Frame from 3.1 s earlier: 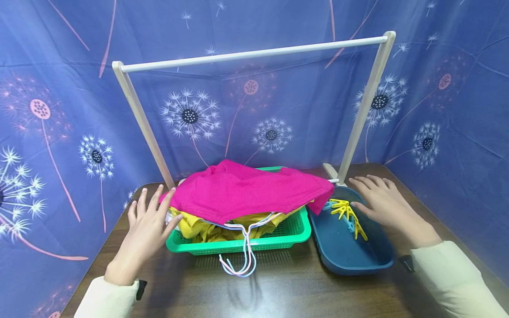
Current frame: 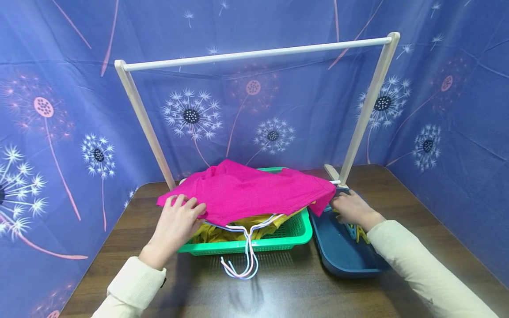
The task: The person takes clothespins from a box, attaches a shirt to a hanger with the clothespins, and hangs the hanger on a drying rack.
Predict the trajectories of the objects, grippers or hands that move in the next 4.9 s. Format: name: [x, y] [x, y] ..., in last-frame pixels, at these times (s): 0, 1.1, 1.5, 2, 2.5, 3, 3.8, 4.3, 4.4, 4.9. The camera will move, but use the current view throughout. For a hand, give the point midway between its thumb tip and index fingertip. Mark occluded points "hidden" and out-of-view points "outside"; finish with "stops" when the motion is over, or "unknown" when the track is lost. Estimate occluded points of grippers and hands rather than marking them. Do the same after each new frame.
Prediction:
magenta T-shirt on pink hanger: [248, 193] [248, 191] [250, 188] [251, 184] [251, 180] stops
yellow clothespin: [339, 216] [348, 198] [352, 191] [352, 183] [349, 176] [338, 167] [318, 164] [309, 163] [308, 164] [304, 164]
left hand: [204, 217] [203, 215] [203, 210] [200, 199] [202, 187] [203, 180] [203, 176] stops
right hand: [341, 217] [352, 203] [356, 195] [361, 185] [355, 179] [346, 168] [328, 163] [319, 160] [318, 160] [314, 161]

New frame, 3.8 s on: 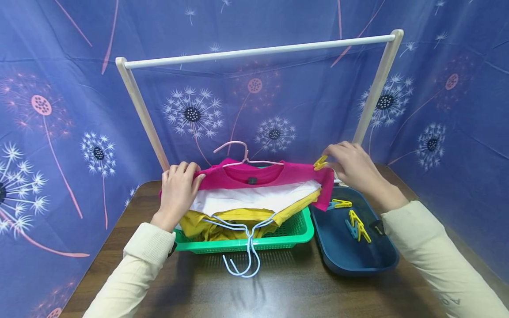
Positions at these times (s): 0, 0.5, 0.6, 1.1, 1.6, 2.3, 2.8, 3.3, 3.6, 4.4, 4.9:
yellow clothespin: [321, 163] [311, 162] [310, 162] stops
left hand: [205, 174] [205, 174] [205, 174] [205, 174] [205, 173] [205, 173] [205, 173] [201, 174] [199, 175] [191, 176] [189, 176]
right hand: [331, 161] [321, 158] [320, 158] [316, 159] [315, 161] [327, 163] [346, 173] [347, 188] [345, 193] [343, 205] [343, 208]

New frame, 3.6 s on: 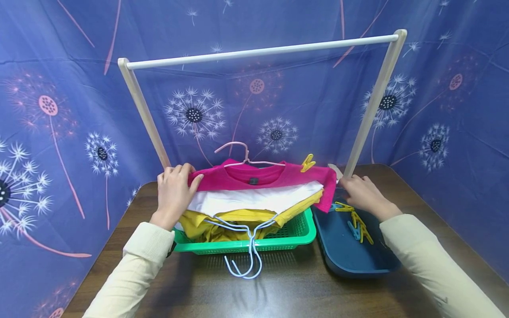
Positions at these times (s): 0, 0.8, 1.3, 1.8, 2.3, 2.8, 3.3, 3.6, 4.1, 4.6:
yellow clothespin: [344, 208] [344, 208] [342, 207] [340, 206] [338, 206] [342, 202] [344, 196] [346, 188] [346, 173] [340, 157]
left hand: [201, 175] [192, 177] stops
right hand: [348, 194] [346, 207] [345, 209] [342, 211] [347, 208] [347, 204] [349, 197] [352, 192] [351, 175] [344, 159]

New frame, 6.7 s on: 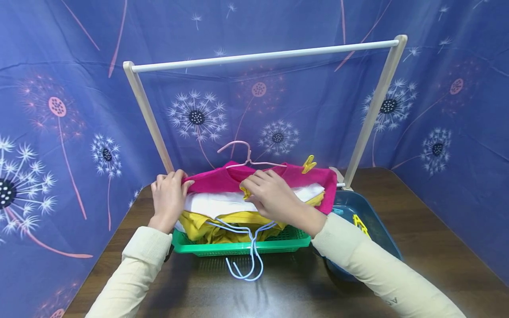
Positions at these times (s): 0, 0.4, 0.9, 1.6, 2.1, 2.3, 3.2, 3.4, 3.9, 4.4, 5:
magenta T-shirt on pink hanger: [241, 178] [264, 176] [263, 177] [260, 176] [259, 177] [258, 177] [260, 177] [263, 175] [237, 178] [252, 177] [253, 176]
yellow clothespin: [246, 191] [230, 190] [218, 180] [210, 170] [210, 168] [208, 168] [207, 169] [203, 161] stops
right hand: [249, 193] [234, 192] [222, 178] [215, 171] [215, 172] [214, 173] [215, 168] [217, 172] [241, 179] [276, 164] [308, 157]

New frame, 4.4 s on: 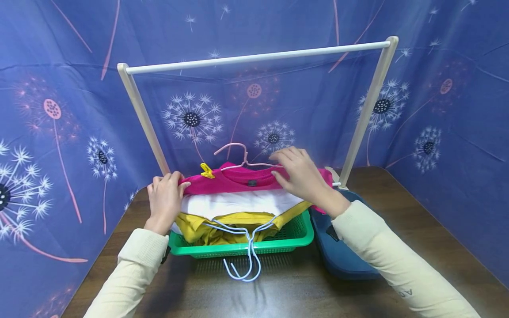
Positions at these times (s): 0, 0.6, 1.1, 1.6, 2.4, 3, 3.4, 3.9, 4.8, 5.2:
magenta T-shirt on pink hanger: [251, 179] [251, 178] [251, 179] [252, 179] [251, 171] [254, 160] [256, 154] [261, 147] [274, 144] [278, 142]
left hand: [188, 182] [188, 182] [189, 182] [188, 182] [187, 170] [185, 152] [184, 136] [191, 122] [207, 109] [211, 105]
right hand: [276, 166] [307, 159] [316, 169] [318, 172] [322, 160] [329, 143] [335, 129] [344, 123] [361, 121] [366, 121]

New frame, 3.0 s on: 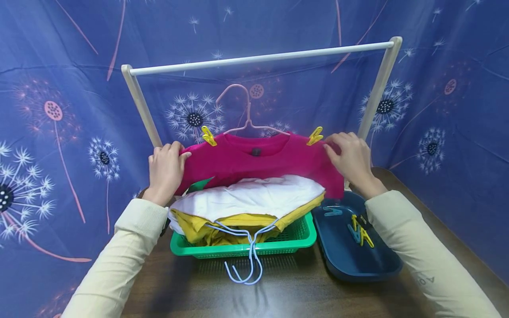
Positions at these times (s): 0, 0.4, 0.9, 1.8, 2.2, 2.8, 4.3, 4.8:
magenta T-shirt on pink hanger: [256, 161] [258, 154] [264, 148] [277, 145] [281, 143] [283, 144] [284, 146] [286, 148]
left hand: [188, 152] [187, 137] [194, 123] [209, 110] [213, 105] [216, 107] [224, 126] [220, 149]
right hand: [332, 143] [337, 129] [346, 124] [364, 121] [369, 121] [369, 124] [361, 132] [364, 136]

